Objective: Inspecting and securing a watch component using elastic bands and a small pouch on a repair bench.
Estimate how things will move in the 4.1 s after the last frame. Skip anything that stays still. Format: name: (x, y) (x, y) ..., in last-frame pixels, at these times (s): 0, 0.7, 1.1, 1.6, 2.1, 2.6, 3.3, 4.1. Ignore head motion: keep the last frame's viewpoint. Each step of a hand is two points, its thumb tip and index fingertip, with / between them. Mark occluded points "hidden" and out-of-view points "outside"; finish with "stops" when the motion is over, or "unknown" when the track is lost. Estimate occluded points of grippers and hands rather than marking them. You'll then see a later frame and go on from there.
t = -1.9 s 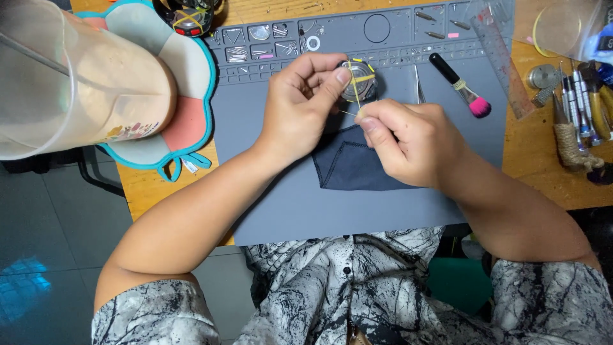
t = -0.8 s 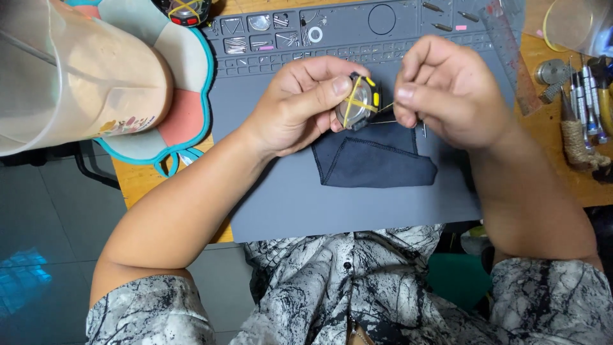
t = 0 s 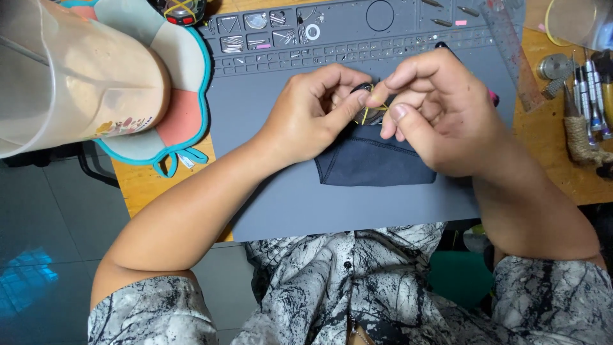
black and yellow watch case: (367, 102) (344, 54) (354, 67) (348, 61) (337, 46) (355, 77) (366, 125) (363, 130)
yellow rubber band: (371, 108) (347, 76) (352, 87) (345, 86) (343, 76) (354, 98) (370, 120) (372, 126)
left hand: (364, 98)/(371, 90) (326, 43)/(332, 36) (336, 56)/(346, 48) (331, 50)/(342, 40) (318, 38)/(331, 29) (337, 62)/(355, 51) (369, 111)/(375, 111) (366, 125)/(364, 125)
right hand: (397, 106)/(396, 85) (368, 115)/(374, 110) (367, 124)/(368, 142) (365, 126)/(356, 136) (379, 103)/(379, 99) (388, 78)/(400, 66) (391, 107)/(406, 71) (385, 107)/(393, 95)

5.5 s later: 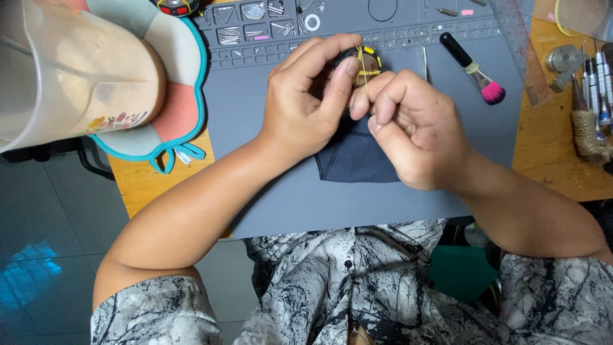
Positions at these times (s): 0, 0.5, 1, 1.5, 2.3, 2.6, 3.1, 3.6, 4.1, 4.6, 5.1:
black and yellow watch case: (359, 65) (352, 57) (355, 59) (354, 60) (361, 68) (356, 58) (351, 58) (355, 61) (350, 52) (352, 54) (353, 45)
yellow rubber band: (364, 75) (348, 69) (349, 65) (352, 68) (363, 87) (359, 78) (347, 78) (352, 83) (350, 78) (352, 79) (356, 71)
left hand: (352, 65)/(358, 45) (337, 47)/(343, 28) (339, 49)/(352, 30) (345, 61)/(351, 33) (357, 72)/(370, 47) (352, 64)/(364, 38) (344, 57)/(357, 34) (347, 60)/(362, 38) (341, 52)/(356, 25) (342, 53)/(356, 23) (342, 46)/(351, 15)
right hand: (372, 116)/(382, 125) (365, 122)/(363, 120) (373, 115)/(345, 111) (372, 111)/(350, 101) (366, 139)/(367, 131) (358, 126)/(357, 113) (355, 134)/(358, 141) (349, 153)/(338, 143) (352, 138)/(358, 130) (352, 140)/(367, 138) (348, 130)/(373, 130)

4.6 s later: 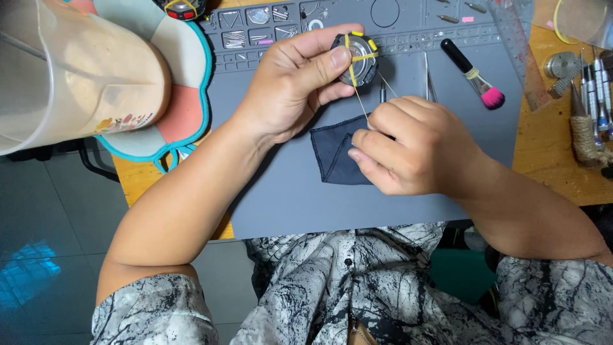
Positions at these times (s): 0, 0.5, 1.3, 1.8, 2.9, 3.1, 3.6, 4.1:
black and yellow watch case: (355, 59) (356, 51) (366, 59) (376, 74) (367, 64) (368, 68) (374, 78) (380, 88)
yellow rubber band: (355, 84) (359, 76) (370, 67) (378, 78) (371, 69) (373, 70) (372, 76) (388, 76)
left hand: (346, 58)/(359, 30) (345, 52)/(355, 22) (352, 68)/(357, 29) (366, 81)/(374, 56) (358, 68)/(366, 21) (362, 72)/(370, 44) (367, 86)/(384, 63) (371, 90)/(389, 72)
right hand: (355, 143)/(369, 142) (351, 134)/(375, 134) (473, 62)/(437, 38) (449, 59)/outside (421, 60)/(395, 31) (427, 69)/(396, 29) (429, 73)/(392, 34) (437, 78)/(406, 26)

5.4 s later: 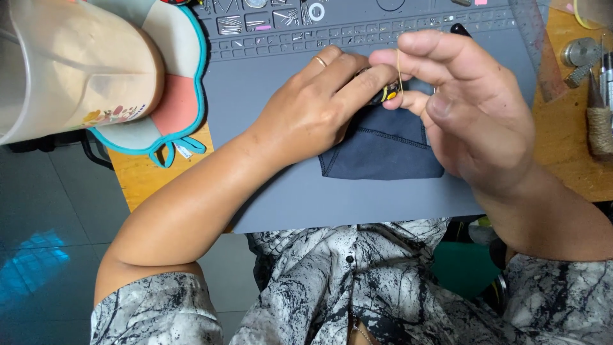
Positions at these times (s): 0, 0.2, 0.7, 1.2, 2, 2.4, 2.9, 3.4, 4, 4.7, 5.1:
black and yellow watch case: (385, 91) (383, 90) (383, 90) (386, 94) (374, 79) (371, 77) (373, 69) (371, 66) (369, 69) stops
yellow rubber band: (398, 77) (397, 75) (387, 59) (396, 69) (390, 69) (389, 69) (386, 64) (379, 60) (376, 63) (375, 63) (373, 60)
left hand: (358, 80)/(391, 73) (356, 78)/(388, 72) (368, 85)/(386, 76) (371, 88)/(391, 81) (366, 79)/(383, 69) (368, 77)/(382, 67) (367, 78)/(382, 59) (361, 73)/(375, 54) (360, 70)/(372, 59) (355, 73)/(371, 58) (357, 71)/(370, 54)
right hand: (432, 102)/(405, 45) (428, 109)/(403, 44) (400, 74)/(420, 46) (407, 79)/(437, 56) (418, 105)/(428, 96) (408, 126)/(424, 107) (390, 142)/(398, 97) (409, 125)/(409, 74) (414, 98)/(413, 59) (409, 82)/(417, 63) (412, 81)/(422, 50)

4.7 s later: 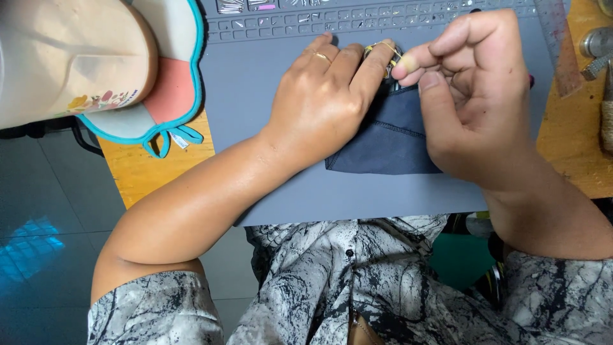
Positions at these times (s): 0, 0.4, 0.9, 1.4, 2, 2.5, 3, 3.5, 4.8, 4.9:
black and yellow watch case: (383, 59) (380, 60) (395, 64) (392, 72) (387, 68) (394, 61) (387, 43) (392, 31) (392, 48) (391, 46)
yellow rubber band: (393, 50) (390, 46) (396, 57) (395, 67) (393, 66) (394, 64) (387, 43) (391, 36) (390, 51) (390, 50)
left hand: (369, 61)/(387, 44) (370, 59)/(386, 40) (382, 75)/(393, 46) (384, 79)/(391, 55) (384, 76)/(382, 50) (377, 70)/(390, 52) (362, 39)/(382, 34) (367, 54)/(354, 22) (368, 60)/(359, 34) (367, 59)/(355, 32)
right hand: (430, 72)/(442, 51) (434, 71)/(448, 36) (414, 74)/(413, 27) (419, 66)/(405, 43) (416, 65)/(408, 44) (417, 62)/(416, 30) (393, 67)/(414, 15) (404, 59)/(434, 43) (418, 61)/(429, 21) (420, 58)/(430, 21)

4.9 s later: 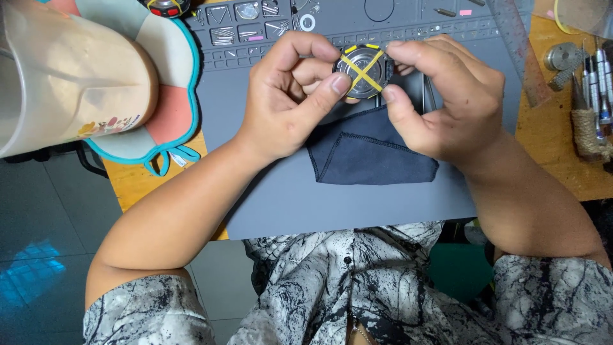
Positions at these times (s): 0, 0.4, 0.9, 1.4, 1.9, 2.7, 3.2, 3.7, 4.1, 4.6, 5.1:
black and yellow watch case: (363, 71) (355, 65) (368, 66) (378, 71) (371, 75) (371, 84) (377, 74) (381, 71) (381, 70) (370, 88) (359, 74)
yellow rubber band: (362, 74) (354, 68) (368, 71) (378, 74) (370, 77) (371, 86) (378, 76) (382, 74) (382, 73) (371, 90) (360, 77)
left hand: (341, 83)/(330, 60) (335, 77)/(321, 63) (347, 91)/(330, 75) (348, 90)/(357, 46) (341, 94)/(348, 54) (342, 98)/(354, 65) (352, 108)/(341, 97) (356, 105)/(344, 89) (354, 102)/(344, 87) (361, 129)/(350, 62) (359, 115)/(333, 61)
right hand: (390, 79)/(395, 48) (374, 92)/(387, 82) (373, 92)/(402, 73) (395, 70)/(406, 56) (386, 78)/(401, 61) (391, 70)/(398, 73) (404, 63)/(413, 61) (409, 60)/(417, 61) (407, 62)/(416, 63) (396, 70)/(400, 69) (386, 93)/(385, 51)

